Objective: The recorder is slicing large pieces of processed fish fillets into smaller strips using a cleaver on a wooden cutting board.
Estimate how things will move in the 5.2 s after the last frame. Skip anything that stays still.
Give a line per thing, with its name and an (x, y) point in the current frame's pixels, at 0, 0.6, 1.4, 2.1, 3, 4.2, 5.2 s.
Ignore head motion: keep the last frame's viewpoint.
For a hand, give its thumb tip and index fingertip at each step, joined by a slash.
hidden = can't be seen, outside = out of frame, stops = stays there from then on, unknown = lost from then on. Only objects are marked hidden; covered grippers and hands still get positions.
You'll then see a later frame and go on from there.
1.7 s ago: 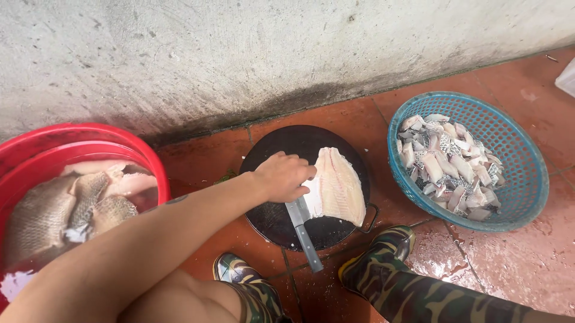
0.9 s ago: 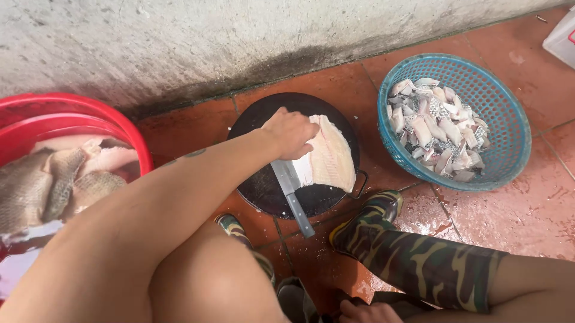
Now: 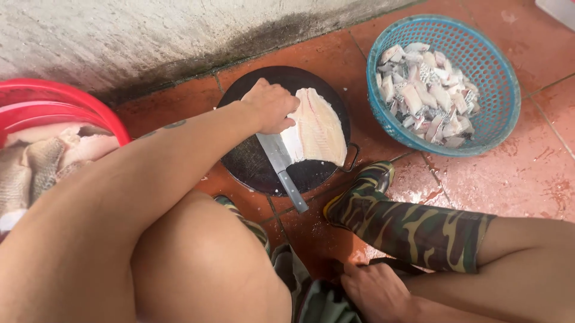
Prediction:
steel cleaver with grey handle: (278, 162) (278, 162) (269, 148) (441, 30) (458, 55) (279, 113) (266, 102)
scaly fish fillet: (314, 129) (314, 129) (314, 129) (309, 120) (320, 91) (284, 141) (284, 140)
left hand: (289, 127)/(284, 114) (282, 127)/(278, 115) (276, 95)/(271, 82) (332, 132)/(346, 128) (295, 114)/(312, 109) (265, 125)/(249, 121) (261, 121)/(255, 118)
right hand: (361, 299)/(354, 287) (357, 300)/(350, 290) (273, 190)/(285, 164) (430, 111)/(442, 123) (449, 127)/(444, 109) (295, 154)/(301, 150) (291, 145)/(292, 137)

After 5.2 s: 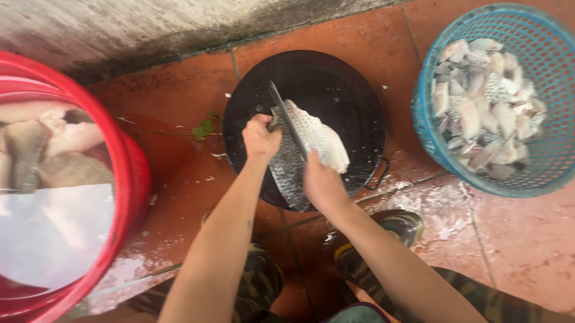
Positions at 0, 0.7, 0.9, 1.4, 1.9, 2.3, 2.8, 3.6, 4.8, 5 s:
steel cleaver with grey handle: (293, 130) (308, 155) (295, 130) (303, 143) (299, 141) (304, 156) (305, 158) (318, 167) (322, 163) (333, 155)
scaly fish fillet: (304, 153) (307, 154) (306, 151) (304, 150) (304, 151) (305, 155) (300, 152) (266, 126) (277, 154) (277, 154)
left hand: (278, 126)/(271, 120) (282, 128)/(274, 123) (283, 128)/(273, 121) (281, 125)/(270, 118) (279, 126)/(267, 118) (279, 127)/(267, 121) (288, 146)/(266, 154) (280, 132)/(267, 119) (267, 146)/(250, 140) (245, 154)/(245, 125)
right hand: (314, 170)/(316, 158) (322, 186)/(327, 181) (311, 164)/(316, 160) (315, 177)/(322, 174) (313, 176)/(320, 172) (324, 199)/(329, 195) (323, 197)/(330, 193) (333, 196)/(340, 185) (338, 197)/(344, 194) (349, 186)/(356, 183)

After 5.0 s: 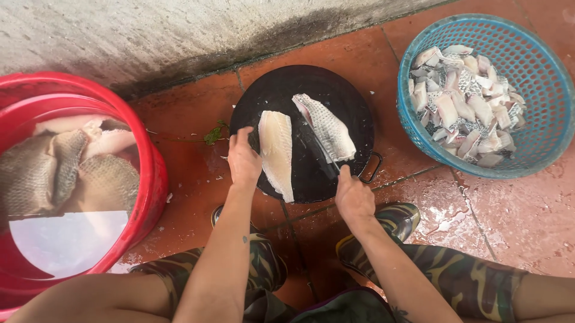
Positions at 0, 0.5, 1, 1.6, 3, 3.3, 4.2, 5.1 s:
steel cleaver with grey handle: (324, 151) (319, 148) (319, 152) (320, 150) (319, 152) (308, 158) (297, 139) (300, 161)
scaly fish fillet: (277, 153) (275, 155) (281, 156) (277, 159) (272, 146) stops
left hand: (249, 153)/(249, 128) (267, 135)/(253, 142) (283, 138)/(266, 133) (283, 146)/(266, 133) (289, 167)/(292, 134) (286, 161)/(292, 144) (286, 160)/(293, 142) (274, 155)/(284, 147)
right hand: (340, 177)/(346, 174) (336, 178)/(338, 171) (328, 182)/(335, 180) (328, 181)/(335, 181) (329, 183)/(335, 184) (327, 199)/(328, 189) (305, 172)/(311, 168) (312, 196)/(318, 194)

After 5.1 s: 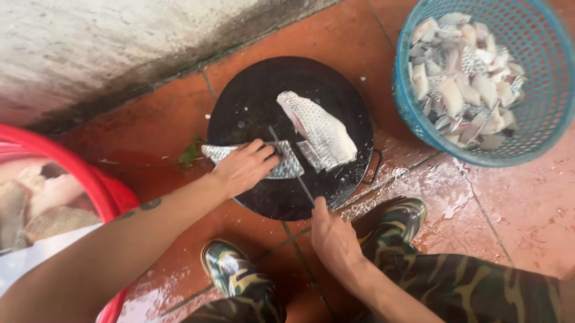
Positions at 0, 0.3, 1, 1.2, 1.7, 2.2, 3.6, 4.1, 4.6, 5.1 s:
steel cleaver with grey handle: (296, 175) (296, 175) (294, 169) (306, 157) (303, 158) (292, 173) (282, 158) (287, 182) (270, 150) (287, 164)
scaly fish fillet: (256, 159) (255, 158) (248, 157) (256, 160) (258, 168) (259, 168) (257, 170) (255, 169) stops
left hand: (264, 170)/(274, 158) (261, 169)/(273, 158) (263, 168)/(276, 152) (264, 176)/(272, 148) (252, 181)/(254, 150) (259, 177)/(275, 164) (249, 183)/(267, 170) (251, 182)/(268, 169) (250, 182)/(270, 167) (237, 182)/(260, 168)
right hand: (316, 216)/(322, 213) (318, 219)/(322, 216) (309, 204)/(316, 193) (317, 198)/(325, 190) (317, 197)/(325, 197) (313, 212)/(320, 211) (303, 196)/(310, 192) (314, 229)/(317, 222) (286, 190)/(292, 183) (304, 201)/(310, 200)

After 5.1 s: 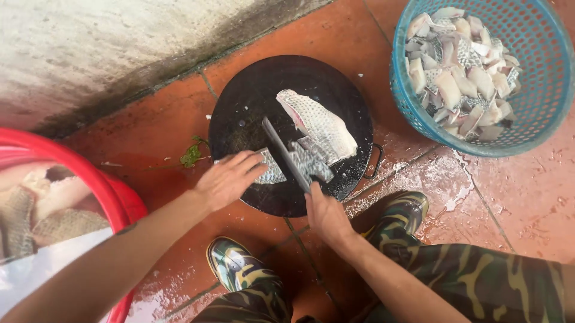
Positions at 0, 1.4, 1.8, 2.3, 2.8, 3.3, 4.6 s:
steel cleaver with grey handle: (290, 161) (280, 173) (279, 163) (275, 181) (254, 144) (281, 163) (283, 194)
scaly fish fillet: (257, 168) (247, 165) (254, 170) (255, 168) (249, 169) (242, 172) (261, 182)
left hand: (243, 179)/(264, 165) (237, 176)/(259, 155) (234, 179)/(257, 164) (235, 177)/(253, 163) (240, 177)/(255, 162) (240, 177)/(235, 155) (244, 193)/(258, 184)
right hand: (307, 196)/(314, 196) (296, 208)/(303, 206) (298, 201)/(305, 197) (300, 225)/(305, 219) (271, 184)/(276, 177) (300, 198)/(309, 197) (312, 233)/(316, 229)

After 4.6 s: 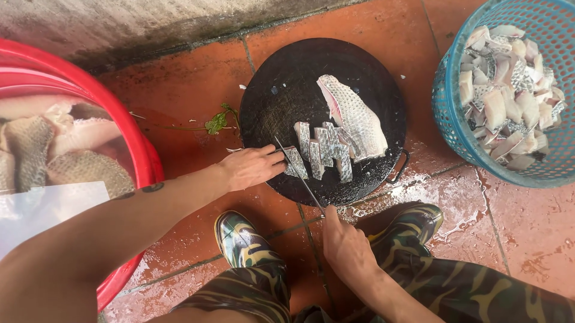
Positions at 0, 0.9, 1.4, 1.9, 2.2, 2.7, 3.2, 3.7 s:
steel cleaver with grey handle: (304, 181) (276, 144) (350, 172) (390, 167) (397, 167) (377, 165) (383, 173) (385, 169)
scaly fish fillet: (280, 164) (269, 160) (264, 154) hidden hidden hidden hidden hidden
bunch of cut fish strips: (323, 151) (323, 151) (323, 151) (337, 159) (318, 151) (367, 121) (551, 111) (551, 111)
left hand: (262, 173)/(277, 166) (262, 165)/(264, 150) (255, 155)/(259, 147) (353, 157)/(299, 114) (329, 155)/(307, 125) (387, 107)/(373, 92) (390, 95)/(359, 60) (322, 150)/(309, 135)
right hand: (326, 225)/(332, 222) (291, 179)/(299, 172) (348, 197)/(352, 195) (384, 183)/(381, 186) (389, 183)/(386, 186) (371, 179)/(370, 183) (376, 183)/(372, 184) (377, 180)/(375, 180)

